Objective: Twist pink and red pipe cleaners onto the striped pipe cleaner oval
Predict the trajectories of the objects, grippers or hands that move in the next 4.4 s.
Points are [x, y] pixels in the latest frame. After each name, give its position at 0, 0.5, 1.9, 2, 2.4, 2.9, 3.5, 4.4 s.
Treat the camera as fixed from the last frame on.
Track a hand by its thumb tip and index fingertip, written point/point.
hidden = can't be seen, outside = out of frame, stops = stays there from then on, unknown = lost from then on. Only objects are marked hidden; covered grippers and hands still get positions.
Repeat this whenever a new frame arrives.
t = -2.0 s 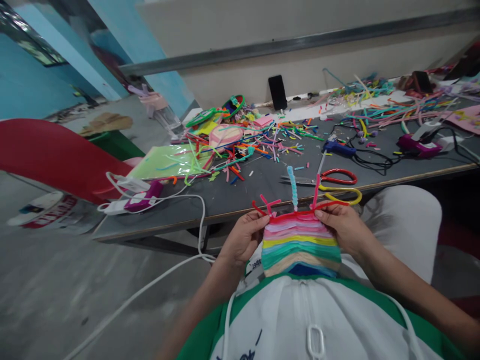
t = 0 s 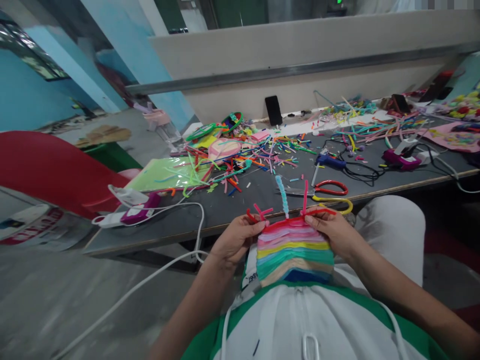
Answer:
striped pipe cleaner oval: [294, 252] [295, 252] [286, 235] [285, 236] [283, 238] [278, 240] [273, 243] [274, 246]
red and yellow handled scissors: [320, 195] [320, 195] [320, 195] [320, 195] [320, 195] [316, 199] [363, 214] [344, 260]
left hand: [268, 224]/[266, 223] [271, 225]/[268, 222] [268, 215]/[265, 216] [267, 215]/[265, 216] [266, 215]/[262, 217] [260, 217]/[258, 215] [253, 219]/[251, 216] [258, 223]/[258, 221]
right hand: [307, 218]/[306, 215] [306, 216]/[307, 220] [328, 203]/[325, 191] [333, 205]/[328, 193] [333, 204]/[324, 195] [335, 202]/[316, 186] [356, 218]/[345, 200] [345, 257]/[334, 236]

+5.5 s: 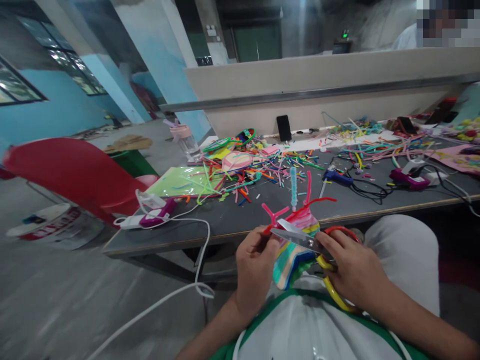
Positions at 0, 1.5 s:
striped pipe cleaner oval: [294, 252] [280, 241]
red and yellow handled scissors: [321, 252] [357, 234]
left hand: [276, 238]/[279, 235] [260, 229]/[260, 226]
right hand: [330, 262]/[316, 238] [344, 227]/[340, 213]

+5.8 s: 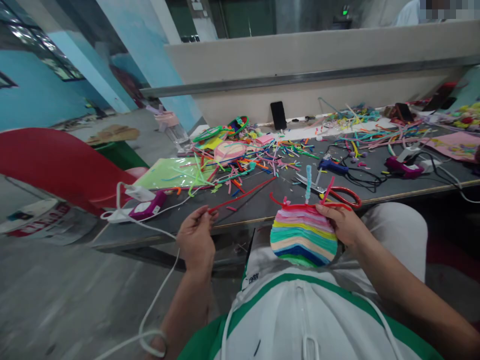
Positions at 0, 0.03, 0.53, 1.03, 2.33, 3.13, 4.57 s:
striped pipe cleaner oval: [303, 236] [303, 237] [320, 233] [304, 220] [273, 213] [216, 208] [204, 200]
red pipe cleaner: [241, 196] [244, 195] [263, 191] [255, 225] [251, 255] [259, 195] [243, 206]
left hand: [208, 212]/[205, 207] [213, 211]/[212, 206] [254, 215]/[262, 203] [271, 235]/[275, 236] [268, 236]/[273, 223] [229, 222]/[226, 211] [211, 210]/[213, 206]
right hand: [318, 208]/[312, 211] [316, 207]/[311, 210] [293, 214]/[296, 213] unknown

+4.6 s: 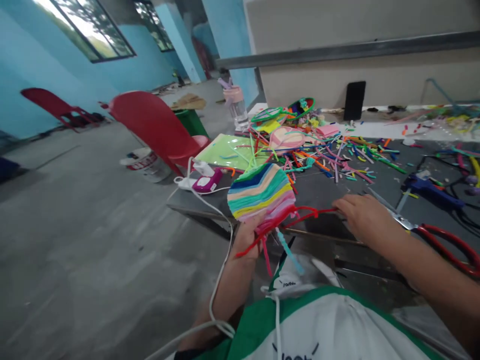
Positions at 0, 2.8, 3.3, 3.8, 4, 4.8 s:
striped pipe cleaner oval: [262, 197] hidden [299, 213] [322, 225] [320, 226] [334, 228]
red pipe cleaner: [300, 216] [309, 250] [333, 266] [331, 279] [335, 279] [364, 294]
right hand: [346, 213]/[333, 209] [358, 299]/[347, 271] [436, 323]/[406, 291] [352, 278]/[353, 265] [363, 289]/[373, 246] [377, 271]/[376, 255]

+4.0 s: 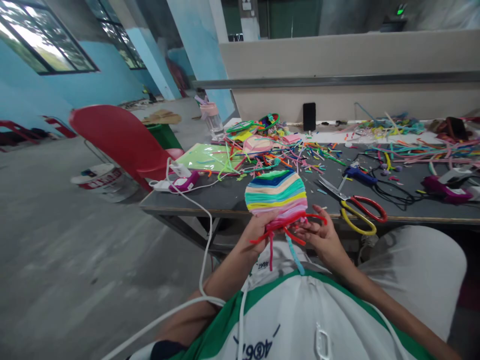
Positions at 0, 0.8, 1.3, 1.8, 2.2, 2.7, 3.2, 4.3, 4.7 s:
striped pipe cleaner oval: [276, 197] [287, 198] [282, 197] [289, 203] [297, 208] [283, 197] [294, 199] [295, 189] [293, 187]
red pipe cleaner: [289, 233] [307, 239] [301, 240] [305, 243] [305, 219] [286, 216] [298, 211] [294, 198] [296, 198]
left hand: [280, 211]/[284, 207] [298, 216]/[294, 203] [291, 212]/[288, 199] [298, 217]/[296, 201] [300, 226]/[303, 211] [287, 212]/[289, 207] [298, 212]/[297, 211] [291, 204]/[286, 201] [292, 205]/[289, 205]
right hand: [305, 232]/[315, 208] [315, 222]/[319, 216] [318, 242]/[323, 247] [305, 247]/[295, 248] [312, 192]/[309, 201] [338, 193]/[347, 176] [303, 222]/[306, 227] [298, 207]/[301, 207] [303, 209]/[305, 207]

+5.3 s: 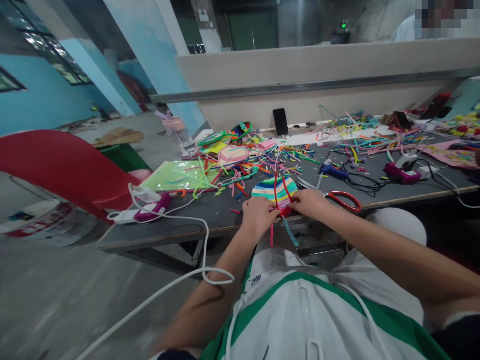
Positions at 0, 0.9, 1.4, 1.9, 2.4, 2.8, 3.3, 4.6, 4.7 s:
striped pipe cleaner oval: [275, 193] [273, 191] [274, 191] [275, 190] [272, 190] [273, 192] [273, 190] [283, 206] [283, 205]
red pipe cleaner: [282, 203] [277, 196] [274, 196] [277, 195] [272, 206] [271, 207] [270, 205] [283, 229] [283, 231]
left hand: [279, 210]/[276, 209] [275, 206]/[276, 209] [275, 201]/[270, 211] [278, 195]/[275, 197] [266, 201]/[265, 200] [257, 207]/[258, 206] unknown
right hand: [293, 204]/[295, 204] [279, 200]/[277, 199] [280, 199]/[277, 199] [280, 195]/[280, 196] [288, 195]/[287, 194] [292, 198]/[290, 196] [292, 200]/[292, 198] [292, 227]/[293, 230] [291, 228]/[293, 231]

